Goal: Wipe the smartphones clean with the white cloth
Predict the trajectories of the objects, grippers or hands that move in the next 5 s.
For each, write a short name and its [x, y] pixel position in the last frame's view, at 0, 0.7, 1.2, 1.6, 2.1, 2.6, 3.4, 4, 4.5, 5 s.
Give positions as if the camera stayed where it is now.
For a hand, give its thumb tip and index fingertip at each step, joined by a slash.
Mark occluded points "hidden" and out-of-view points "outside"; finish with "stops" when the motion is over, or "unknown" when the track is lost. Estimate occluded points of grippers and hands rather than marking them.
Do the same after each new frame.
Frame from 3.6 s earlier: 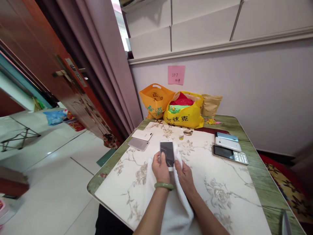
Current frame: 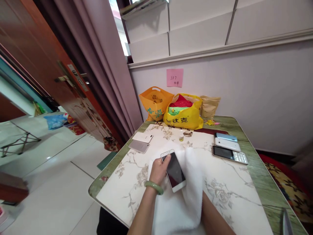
white smartphone: [173, 170] [179, 162] [170, 166] [177, 162] [164, 158] [173, 166] [173, 159] [176, 159] [181, 170] [176, 153]
left hand: [170, 155]/[168, 167] [179, 167]/[177, 166] [168, 157]/[168, 159] [177, 160]/[176, 163] [160, 154]/[164, 155] [170, 155]/[174, 157] [169, 150]/[172, 156] [178, 165]/[175, 163] [181, 164]/[175, 173] [173, 154]/[173, 163]

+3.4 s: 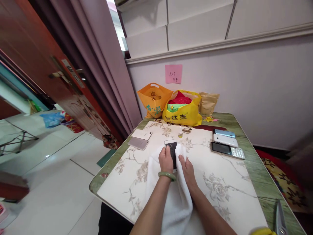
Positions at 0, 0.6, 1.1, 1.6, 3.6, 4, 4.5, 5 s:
white smartphone: [172, 155] [175, 156] [180, 166] [175, 150] [175, 152] [177, 153] [169, 159] [169, 156]
left hand: [168, 146]/[171, 153] [176, 161]/[174, 159] [180, 160]/[173, 169] [172, 150]/[172, 159] [171, 152]/[173, 155] [178, 160]/[177, 161] [167, 148]/[169, 151] [167, 153]/[167, 158]
right hand: [179, 156]/[177, 157] [188, 155]/[182, 155] [190, 153]/[183, 157] [180, 156]/[175, 158] [179, 156]/[175, 157] [184, 155]/[179, 156] [177, 159]/[174, 161] [186, 155]/[180, 154]

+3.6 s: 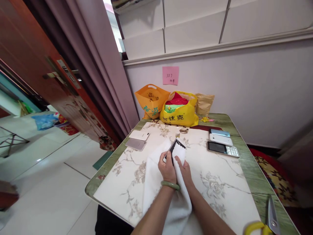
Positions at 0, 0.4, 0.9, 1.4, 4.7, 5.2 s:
white smartphone: [173, 151] [175, 153] [167, 159] [167, 156] [177, 155] [160, 154]
left hand: [169, 152]/[171, 155] [175, 160]/[175, 161] [165, 148]/[167, 150] [165, 153]/[165, 157] [174, 155]/[176, 159] [153, 150]/[163, 148]
right hand: [177, 156]/[173, 156] [181, 155]/[177, 156] [175, 159]/[172, 161] [183, 155]/[178, 154] [178, 160]/[176, 166] unknown

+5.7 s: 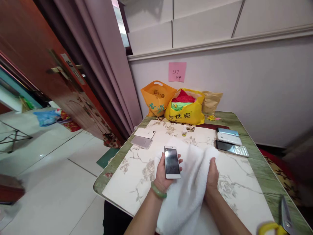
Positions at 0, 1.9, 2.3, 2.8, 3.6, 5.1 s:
white cloth: [186, 188] [177, 193] [179, 195] [180, 194] [177, 191] [176, 189]
right hand: [213, 159]/[204, 158] [167, 166]/[168, 150] [186, 166]/[184, 157] [190, 156]/[187, 148] [170, 160]/[170, 147] [180, 164]/[179, 150]

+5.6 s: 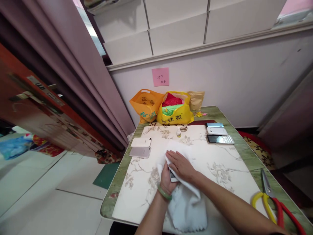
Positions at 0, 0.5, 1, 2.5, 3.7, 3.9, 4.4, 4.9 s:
white smartphone: [173, 170] [173, 163] [172, 165] [177, 161] stops
left hand: [170, 159]/[178, 157] [170, 160]/[177, 158] [170, 161]/[176, 161] [176, 170]/[173, 156] [173, 165]/[170, 154] [166, 162]/[166, 153] [162, 162]/[162, 154] [173, 165]/[171, 156]
right hand: [170, 165]/[166, 154] [173, 177]/[170, 162] [175, 184]/[170, 169] [179, 173]/[178, 157] [182, 187]/[177, 173] [177, 192]/[170, 176] [171, 190]/[167, 168] [200, 166]/[196, 160]

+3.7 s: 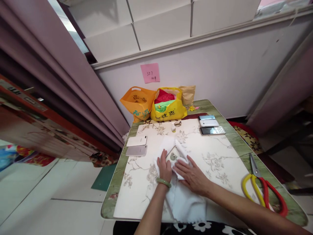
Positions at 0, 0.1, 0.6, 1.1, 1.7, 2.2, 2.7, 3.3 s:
white smartphone: [173, 157] [172, 157] [171, 157] [173, 158] [175, 155] [175, 154] [172, 161] [172, 167]
white cloth: [185, 185] [184, 185] [184, 186] [186, 183] [188, 181] [188, 177] [188, 184] [179, 184]
left hand: [169, 161]/[166, 150] [162, 159]/[161, 150] [158, 159]/[158, 151] [169, 161]/[167, 152] [175, 161]/[177, 158] [178, 160]/[174, 147] [166, 157]/[171, 151] [169, 159]/[173, 155]
right hand: [179, 180]/[173, 168] [174, 185]/[167, 172] [169, 184]/[164, 164] [194, 158]/[191, 153] [202, 157]/[204, 162] [201, 155]/[203, 161] [208, 153]/[203, 162] [179, 159]/[177, 156]

